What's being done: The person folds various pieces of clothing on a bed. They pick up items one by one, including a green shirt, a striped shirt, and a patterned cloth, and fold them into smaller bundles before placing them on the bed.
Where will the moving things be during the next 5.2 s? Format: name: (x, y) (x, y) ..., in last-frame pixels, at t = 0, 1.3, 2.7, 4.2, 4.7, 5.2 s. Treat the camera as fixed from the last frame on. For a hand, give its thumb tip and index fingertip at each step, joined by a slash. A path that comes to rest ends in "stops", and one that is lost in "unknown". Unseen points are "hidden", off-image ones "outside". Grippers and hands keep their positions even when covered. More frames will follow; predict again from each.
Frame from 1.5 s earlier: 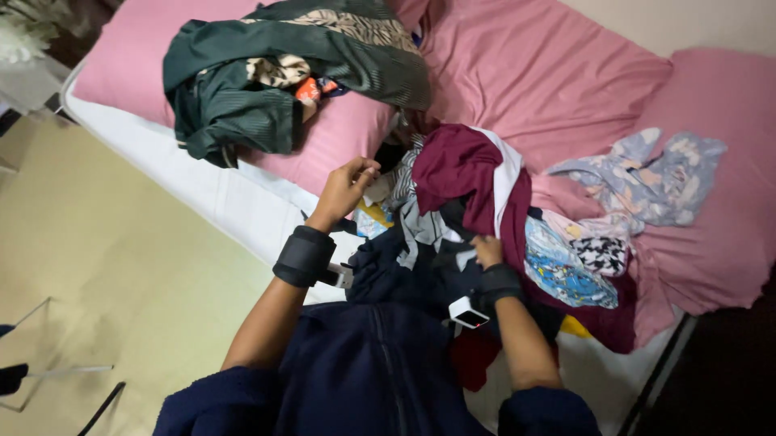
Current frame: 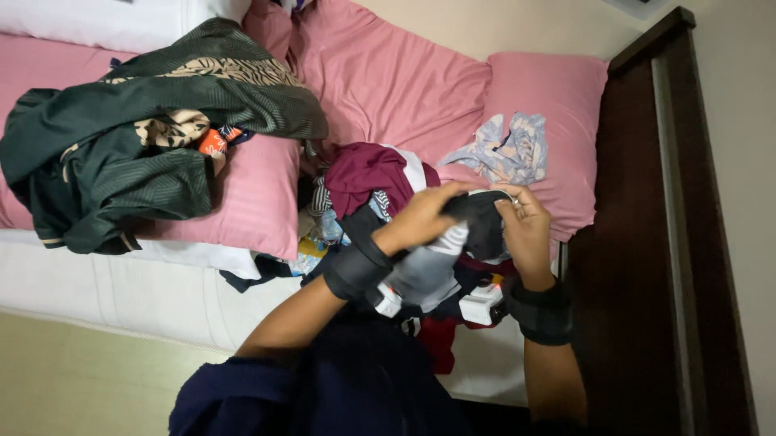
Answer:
gray and black sports shirt: (451, 248) (392, 150) (255, 166) (169, 149) stops
blue cartoon-print garment: (476, 223) (476, 223) (476, 223) (379, 227) (467, 253) (353, 241)
left hand: (459, 227)/(469, 187) (383, 120)/(388, 101) (202, 238)/(219, 249) (295, 216)/(298, 213) (463, 272)/(468, 236) (358, 194)/(364, 203)
right hand: (497, 202)/(494, 189) (459, 220)/(461, 198) (355, 241)/(365, 230) (379, 233)/(379, 235) (477, 249)/(479, 242) (370, 224)/(375, 212)

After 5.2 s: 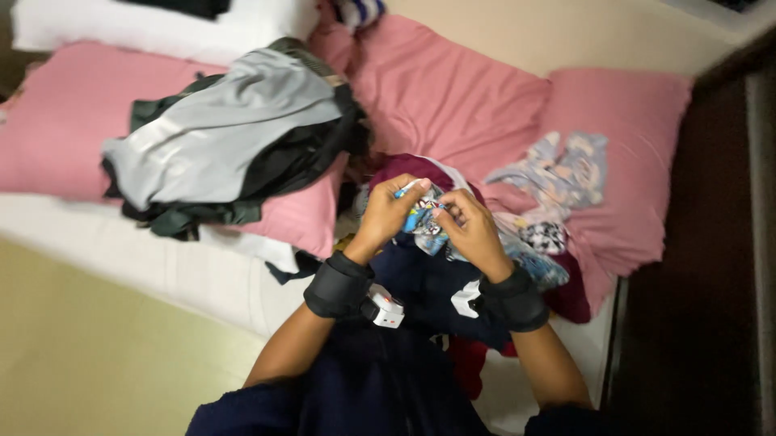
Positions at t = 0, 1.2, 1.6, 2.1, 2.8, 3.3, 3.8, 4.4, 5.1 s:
blue cartoon-print garment: (427, 218) (466, 222) (390, 206) (422, 202) (468, 221) (453, 268) (467, 222) (464, 214) (481, 227)
left hand: (427, 185)/(430, 194) (419, 198)/(411, 188) (429, 230)/(437, 219) (393, 192)/(401, 179) (418, 206)/(416, 202) (467, 267)/(470, 265) (435, 230)/(447, 216) (407, 189)/(419, 184) (456, 240)/(464, 242)
right hand: (434, 213)/(440, 202) (506, 220)/(493, 211) (420, 228)/(414, 194) (467, 242)/(478, 224) (535, 233)/(531, 220) (478, 252)/(484, 260) (490, 255)/(494, 247) (508, 231)/(499, 216) (483, 246)/(479, 232)

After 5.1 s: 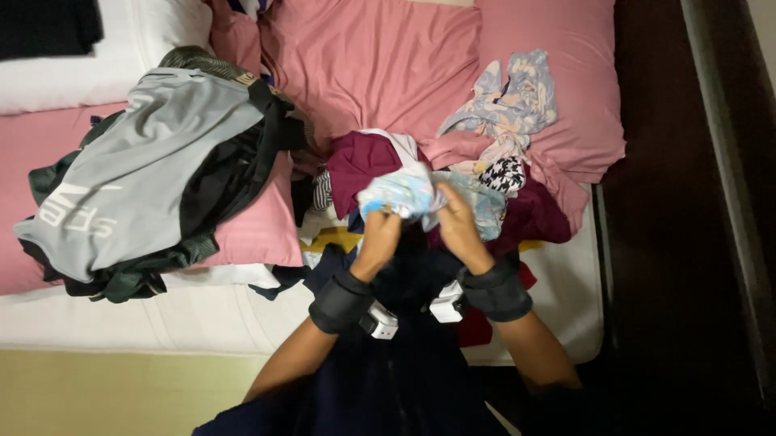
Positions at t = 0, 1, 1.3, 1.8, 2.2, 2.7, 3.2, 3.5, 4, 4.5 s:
blue cartoon-print garment: (412, 196) (381, 232) (390, 239) (400, 222) (394, 213) (416, 192) (445, 197) (461, 204) (399, 202) (428, 217)
left hand: (406, 209)/(416, 207) (394, 226)/(395, 213) (412, 248)/(418, 228) (383, 205)/(384, 213) (373, 179)/(379, 185) (370, 177)/(380, 176) (332, 175)/(331, 170) (436, 207)/(426, 175) (313, 175)/(328, 171) (419, 206)/(430, 210)
right hand: (434, 206)/(427, 192) (396, 234)/(380, 216) (407, 220)/(389, 216) (437, 173)/(446, 163) (400, 268)/(407, 253) (450, 201)/(431, 191) (534, 178)/(513, 166) (484, 206)/(466, 171) (508, 195)/(506, 183) (472, 180)/(449, 185)

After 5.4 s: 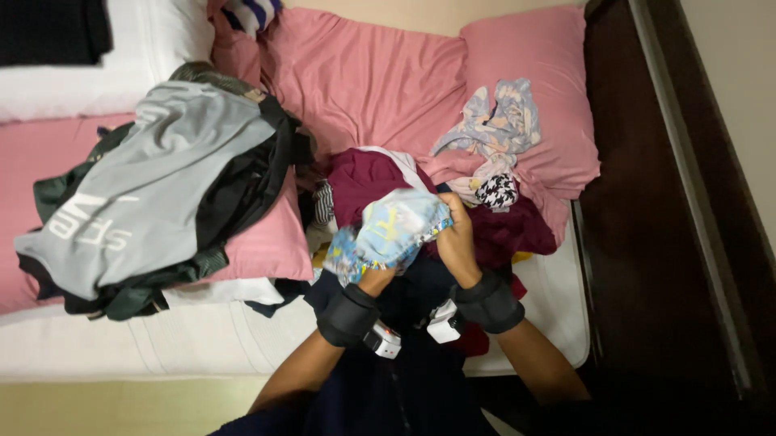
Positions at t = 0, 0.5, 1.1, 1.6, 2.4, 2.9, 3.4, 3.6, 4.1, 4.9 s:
blue cartoon-print garment: (390, 230) (367, 239) (337, 232) (341, 245) (384, 254) (417, 250) (520, 227) (611, 244) (561, 315) (527, 314)
left hand: (405, 234)/(409, 219) (394, 238)/(392, 229) (348, 263)/(350, 253) (344, 283)/(346, 269) (387, 257)/(392, 258) (474, 242)/(484, 233) (413, 205)/(423, 203) (407, 208)/(414, 208) (453, 223)/(456, 226) (463, 229)/(463, 236)
right hand: (434, 212)/(429, 203) (398, 269)/(395, 226) (364, 230)/(353, 219) (386, 246)/(373, 209) (424, 238)/(417, 230) (419, 279)/(417, 257) (515, 224)/(502, 208) (512, 234)/(502, 219) (530, 297)/(530, 277) (502, 187)/(506, 178)

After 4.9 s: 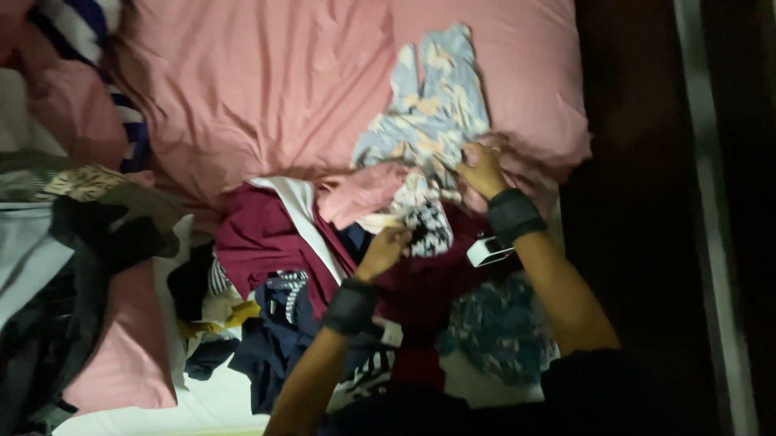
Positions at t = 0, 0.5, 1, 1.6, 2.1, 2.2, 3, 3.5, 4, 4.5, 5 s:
lavender floral garment: (427, 107) (403, 103) (331, 245) (295, 239) (299, 255) (319, 257) (320, 205) (274, 270) (260, 329) (297, 296) (224, 325)
left hand: (410, 236)/(415, 238) (355, 242)/(349, 233) (317, 255)/(323, 243) (146, 304)/(194, 265) (178, 238)/(201, 220) (209, 246)/(226, 229) (212, 298)/(221, 293) (314, 300)/(289, 270) (281, 317)/(289, 305) (230, 252)/(208, 241) (284, 275)/(298, 261)
right hand: (457, 164)/(462, 151) (423, 151)/(414, 143) (375, 266)/(366, 233) (449, 189)/(454, 184) (442, 226)/(434, 222) (432, 228)/(424, 228) (351, 235)/(354, 234) (291, 265)/(296, 266) (346, 302)/(341, 275) (356, 264)/(349, 257) (253, 382)/(234, 367)

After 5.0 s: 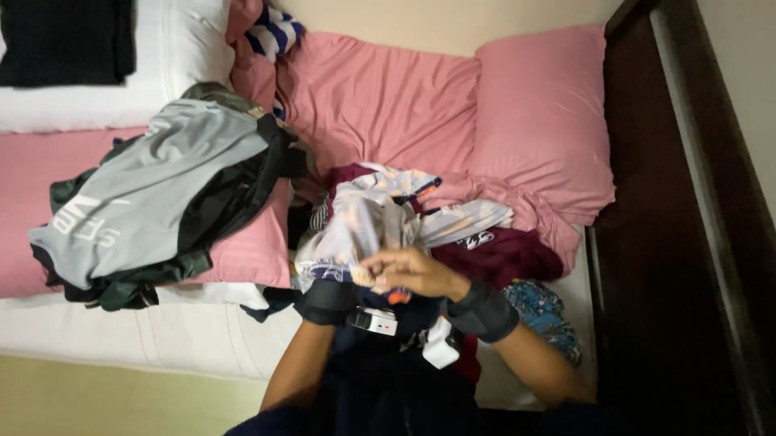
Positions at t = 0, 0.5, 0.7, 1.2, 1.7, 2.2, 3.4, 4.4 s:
lavender floral garment: (370, 228) (404, 220) (403, 225) (399, 183) (407, 214) (407, 222) (413, 233) (427, 223)
left hand: (404, 218)/(413, 214) (393, 197)/(409, 185) (377, 188)/(397, 171) (357, 194)/(360, 181) (420, 217)/(419, 200) (408, 222)/(412, 211) (392, 256)/(397, 239) (383, 218)/(399, 230)
right hand: (384, 271)/(369, 260) (446, 227)/(461, 185) (446, 233)/(447, 217) (469, 208)/(472, 201) (425, 210)/(421, 194) (415, 256)/(402, 253) (424, 220)/(424, 222) (395, 233)/(395, 234)

